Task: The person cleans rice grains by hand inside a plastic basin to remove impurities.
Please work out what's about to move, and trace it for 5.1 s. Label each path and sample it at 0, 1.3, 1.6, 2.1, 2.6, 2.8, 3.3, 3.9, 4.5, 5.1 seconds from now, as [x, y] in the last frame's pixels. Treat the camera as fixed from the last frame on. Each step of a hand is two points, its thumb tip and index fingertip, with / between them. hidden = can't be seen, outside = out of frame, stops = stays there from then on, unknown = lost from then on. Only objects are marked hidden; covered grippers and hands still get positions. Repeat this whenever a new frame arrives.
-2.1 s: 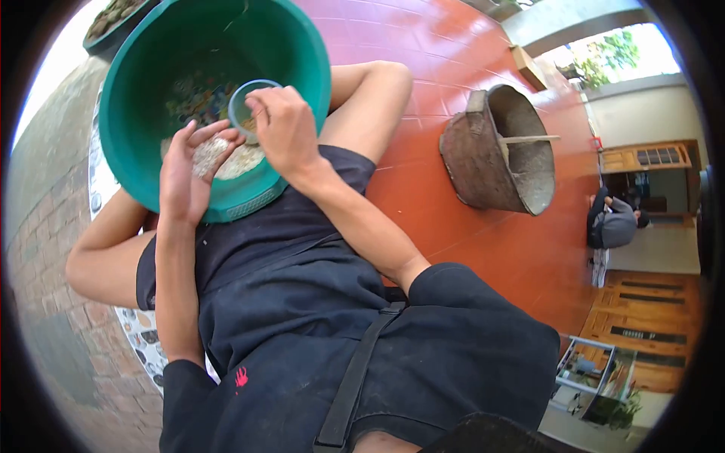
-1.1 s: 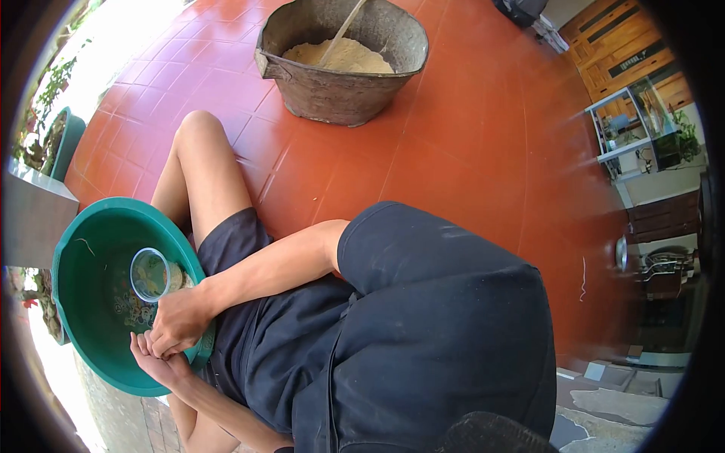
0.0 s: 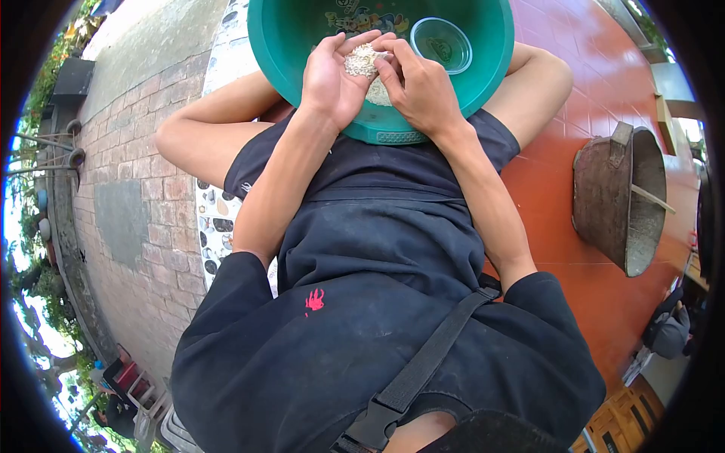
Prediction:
handful of white rice: [360, 61] [368, 62] [370, 61] [369, 60] [362, 62] [363, 62] [369, 61] [367, 65] [375, 61] [366, 63]
left hand: [338, 35]/[377, 32] [351, 32]/[386, 33] [352, 31]/[391, 35] [352, 30]/[388, 36] [355, 32]/[388, 36] [354, 32]/[387, 36] [353, 29]/[388, 34] [361, 30]/[395, 38] [353, 28]/[390, 37] [352, 31]/[383, 36]
right hand: [380, 61]/[380, 48] [378, 61]/[382, 52] [433, 34]/[436, 35] [438, 31]/[444, 33] [371, 68]/[373, 59] [371, 68]/[373, 60] [414, 43]/[421, 40] [377, 59]/[382, 51] [398, 43]/[403, 45] [386, 59]/[380, 49]

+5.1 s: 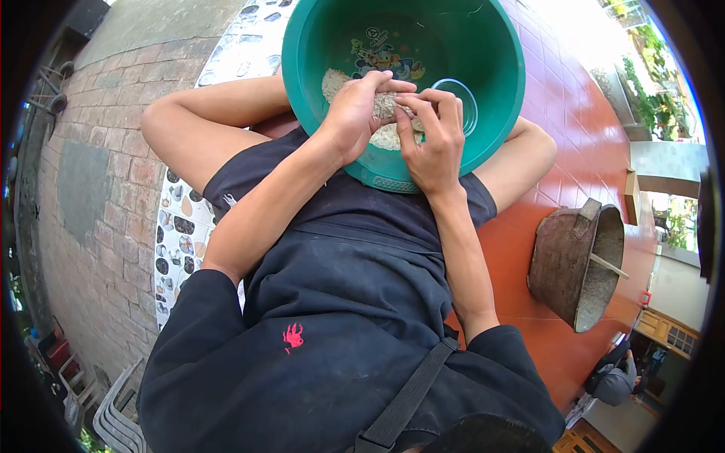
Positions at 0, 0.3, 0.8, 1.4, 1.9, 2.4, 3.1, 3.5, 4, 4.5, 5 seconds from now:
clear plastic cup with blue rim: [457, 103] [457, 103] [457, 103] [457, 103] [434, 115] [446, 112] [463, 109] [461, 110] [443, 110] [442, 112] [449, 125]
handful of white rice: hidden hidden hidden hidden hidden hidden hidden hidden hidden [367, 90] [377, 101]
left hand: [384, 71]/[409, 85] [387, 73]/[411, 87] [393, 76]/[416, 92] [379, 65]/[407, 76] [371, 55]/[403, 76] unknown
right hand: [407, 109]/[407, 99] [393, 114]/[396, 107] [389, 111]/[395, 105] [452, 106]/[456, 105] [420, 109]/[443, 83] unknown

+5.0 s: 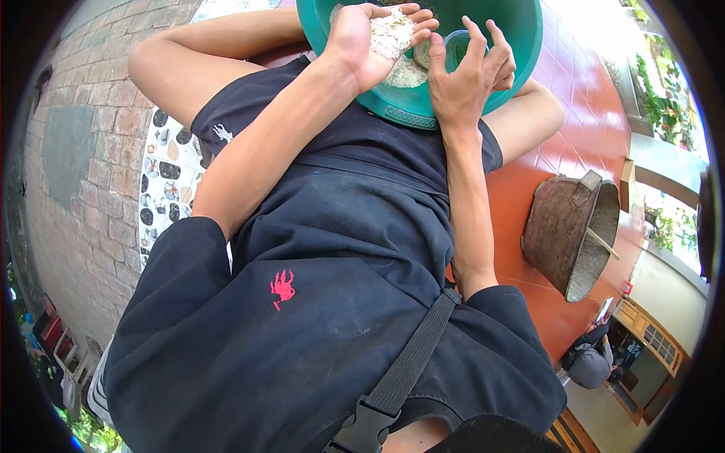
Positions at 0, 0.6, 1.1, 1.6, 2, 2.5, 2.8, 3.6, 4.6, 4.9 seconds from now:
handful of white rice: [390, 35] [394, 42] [402, 43] [402, 39] [397, 36] [397, 35] [396, 41] [404, 42] stops
left hand: [382, 10]/[412, 7] [394, 8]/[427, 18] [400, 12]/[431, 21] [397, 8]/[429, 19] [389, 6]/[424, 19] [394, 6]/[431, 15] [393, 9]/[428, 23] [408, 13]/[435, 28] [404, 11]/[434, 28] [402, 11]/[433, 28]
right hand: [429, 41]/[461, 21] [400, 38]/[413, 27] [421, 35]/[424, 29] [429, 36]/[445, 28] [473, 36]/[477, 42] [408, 40]/[423, 24] [407, 42]/[413, 35] [454, 37]/[450, 31] [493, 48]/[484, 39] [492, 50]/[487, 38]

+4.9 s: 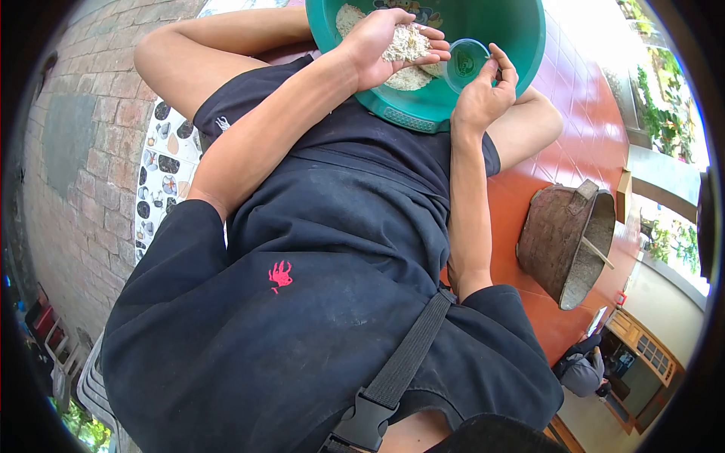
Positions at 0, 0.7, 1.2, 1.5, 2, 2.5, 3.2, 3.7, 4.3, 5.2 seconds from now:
left hand: [408, 16]/[438, 34] [404, 11]/[426, 20] [413, 18]/[429, 30] [413, 18]/[428, 33] [411, 20]/[430, 32] [412, 19]/[436, 38] unknown
right hand: [494, 57]/[490, 46] [412, 47]/[425, 28] [412, 50]/[416, 40] [419, 49]/[423, 40] [448, 43]/[445, 35] [482, 50]/[480, 45] [489, 55]/[481, 46] [492, 61]/[481, 54] [483, 51]/[477, 43] [420, 49]/[423, 45]

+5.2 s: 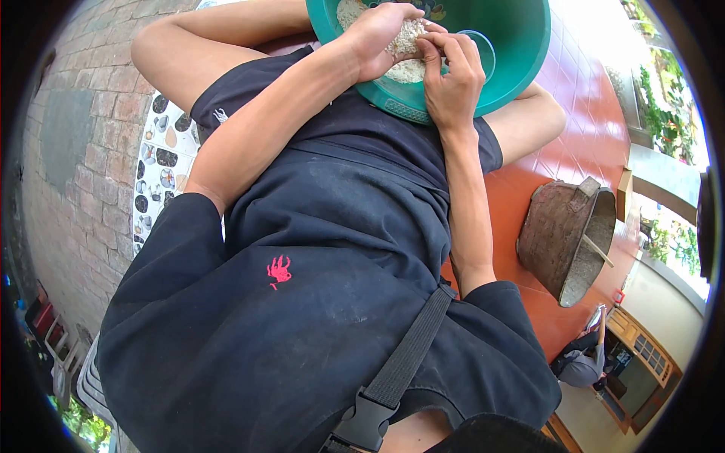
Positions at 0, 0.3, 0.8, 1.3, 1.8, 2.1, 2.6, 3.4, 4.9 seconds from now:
left hand: [411, 12]/[433, 25] [414, 12]/[439, 27] [406, 7]/[434, 24] [407, 8]/[432, 21] [409, 12]/[432, 25] [408, 11]/[430, 25] [399, 1]/[428, 15] [406, 9]/[433, 24] [402, 4]/[430, 18]
right hand: [423, 41]/[427, 37] [455, 36]/[452, 37] [499, 52]/[488, 45] [441, 40]/[439, 29] [428, 41]/[429, 31] [436, 37]/[439, 34] [478, 44]/[479, 40] [428, 41]/[435, 42] [415, 47]/[421, 36]

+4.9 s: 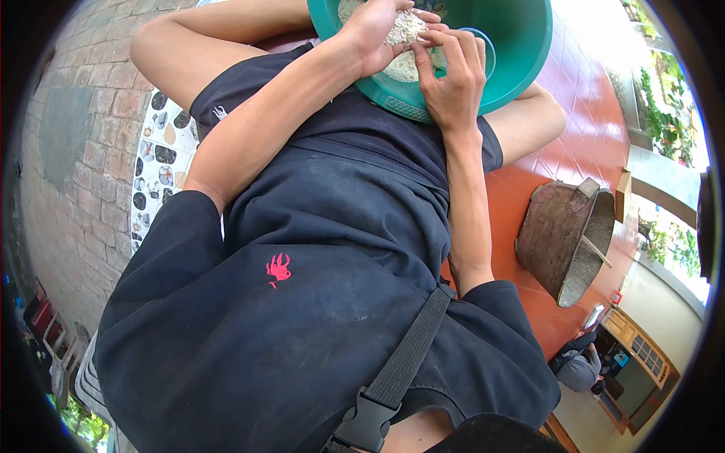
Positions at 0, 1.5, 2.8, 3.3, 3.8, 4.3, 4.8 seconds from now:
left hand: [404, 3]/[432, 17] [404, 2]/[431, 18] [409, 5]/[431, 20] [408, 4]/[434, 21] outside/[435, 17] stops
right hand: [417, 46]/[424, 35] [460, 41]/[466, 46] [443, 38]/[446, 42] [486, 43]/[484, 50] [414, 42]/[427, 27] [391, 42]/[397, 18] [397, 32]/[397, 18]

